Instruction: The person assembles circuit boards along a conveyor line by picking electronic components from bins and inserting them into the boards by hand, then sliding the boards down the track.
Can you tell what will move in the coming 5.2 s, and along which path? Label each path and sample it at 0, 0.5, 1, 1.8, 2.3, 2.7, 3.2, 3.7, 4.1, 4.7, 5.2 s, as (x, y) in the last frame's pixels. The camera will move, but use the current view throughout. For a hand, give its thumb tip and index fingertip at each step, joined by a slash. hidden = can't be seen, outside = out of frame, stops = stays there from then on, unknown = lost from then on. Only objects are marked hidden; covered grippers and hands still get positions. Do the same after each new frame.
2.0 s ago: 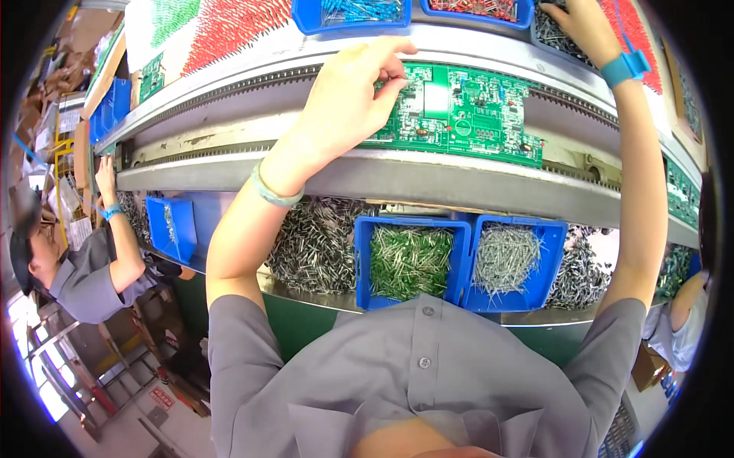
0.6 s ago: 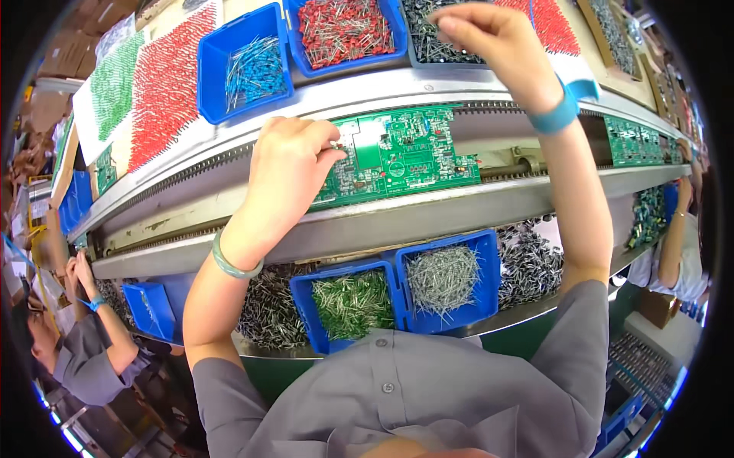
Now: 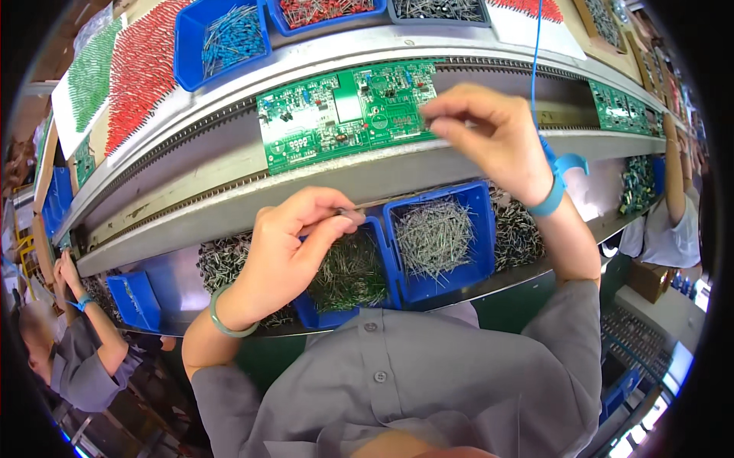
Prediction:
black leaded component: (349, 212) (308, 228) (306, 225) (320, 225) (299, 150) (309, 106) (308, 109) (309, 109) hidden hidden hidden
black leaded component: (425, 120) (434, 86) (434, 84) (428, 93) (427, 93) hidden hidden hidden hidden hidden hidden
left hand: (344, 220)/(350, 206) (313, 238)/(318, 221) (311, 234)/(313, 218) (311, 230)/(312, 219) (292, 162)/(295, 146) (305, 110)/(302, 106) (303, 117)/(301, 110) (301, 113)/(301, 106) (314, 105)/(303, 101) (316, 105)/(304, 101) (318, 114)/(305, 115)
right hand: (436, 125)/(427, 114) (445, 91)/(436, 81) (445, 89)/(436, 79) (439, 91)/(426, 87) (440, 98)/(430, 88) (502, 204)/(494, 189) (496, 216)/(489, 198) (496, 214)/(491, 205) (498, 212)/(493, 203) (501, 210)/(494, 199) (523, 188)/(520, 177)

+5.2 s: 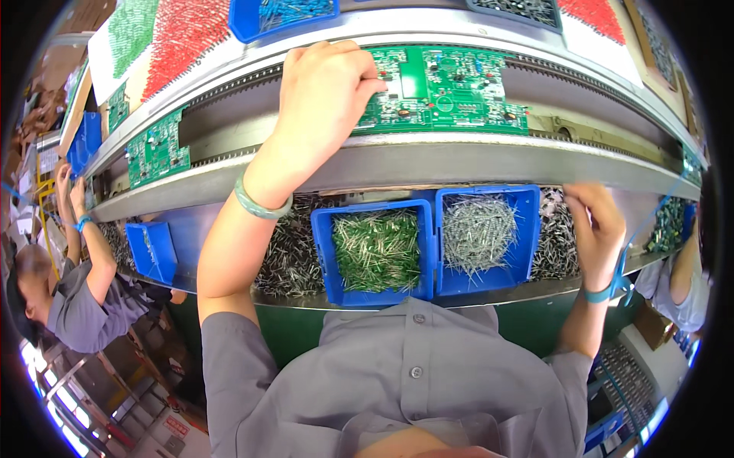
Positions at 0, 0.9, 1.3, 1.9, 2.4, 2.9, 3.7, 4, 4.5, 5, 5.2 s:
small black capacitor: (565, 192) (459, 75) (461, 78) (432, 65) stops
small black capacitor: hidden hidden hidden (347, 82) (347, 73) (354, 67) (346, 74) hidden hidden hidden hidden
small black capacitor: hidden hidden hidden hidden hidden hidden (547, 209) (512, 133) (453, 64) (456, 72) (450, 72)
left hand: (378, 85)/(365, 83) (311, 242)/(305, 239) (296, 242)/(306, 228) (334, 82)/(338, 73) (334, 86)/(336, 73) (334, 77)/(338, 65) (339, 83)/(343, 71) (330, 89)/(345, 70) (296, 234)/(297, 232) (304, 233)/(299, 229) (302, 226)/(299, 222)
right hand: (570, 200)/(569, 188) (481, 74)/(469, 61) (477, 81)/(466, 67) (552, 228)/(553, 217) (543, 229)/(545, 224) (546, 223)/(545, 217) (560, 216)/(559, 209) (524, 141)/(524, 131) (461, 64)/(465, 61) (466, 77)/(460, 66) (462, 79)/(455, 70)

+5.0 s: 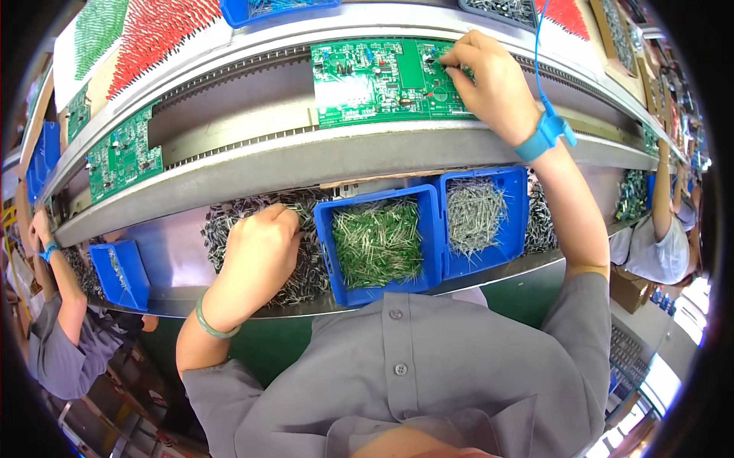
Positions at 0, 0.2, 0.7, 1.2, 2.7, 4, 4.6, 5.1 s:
small black capacitor: hidden (299, 218) (318, 76) (314, 71) hidden hidden hidden hidden
green leaded component: hidden hidden hidden hidden hidden (401, 242) (307, 96) (307, 94)
left hand: (292, 235)/(288, 231) (293, 227)/(290, 223) (314, 83)/(317, 70) (308, 74)/(311, 64) (385, 255)/(391, 244) (383, 267)/(398, 248) (305, 105)/(310, 88) (302, 101)/(307, 81)
right hand: (453, 69)/(447, 59) (449, 71)/(445, 62) (413, 186)/(394, 173) (393, 266)/(396, 262) (455, 90)/(453, 82) (482, 189)/(482, 174) (460, 252)/(457, 241) (466, 239)/(454, 217)

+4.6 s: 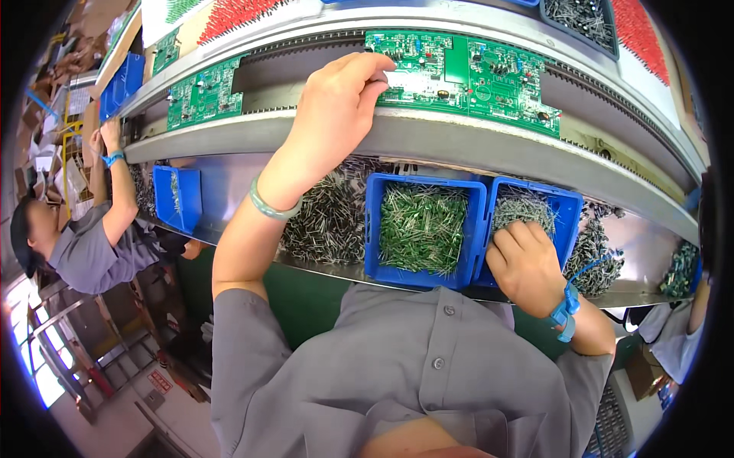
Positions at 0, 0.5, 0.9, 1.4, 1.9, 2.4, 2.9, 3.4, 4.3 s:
gray leaded component: hidden hidden hidden hidden hidden hidden (517, 215) (567, 206) (569, 113)
left hand: (383, 83)/(389, 69) (381, 79)/(387, 62) (381, 78)/(388, 60) (380, 81)/(388, 65) (381, 78)/(392, 63) (385, 80)/(398, 66) (461, 90)/(466, 78) (496, 225)/(500, 219) (501, 251)/(520, 239)
right hand: (498, 264)/(498, 253) (507, 253)/(501, 227) (514, 244)/(507, 215) (518, 239)/(513, 214) (519, 237)/(517, 220) (523, 238)/(519, 221) (527, 222)/(527, 212) (567, 222)/(573, 194) (572, 121)/(572, 107)

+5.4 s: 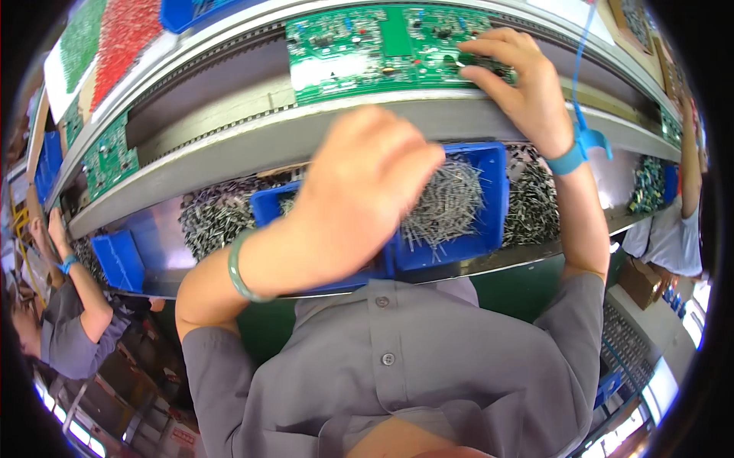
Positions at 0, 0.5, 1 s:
gray leaded component: (440, 149) (348, 52) hidden
left hand: (409, 171)/(435, 149) (338, 59)/(340, 46) unknown
right hand: (468, 68)/(464, 46) (441, 195)/(426, 176) (436, 189)/(423, 171)

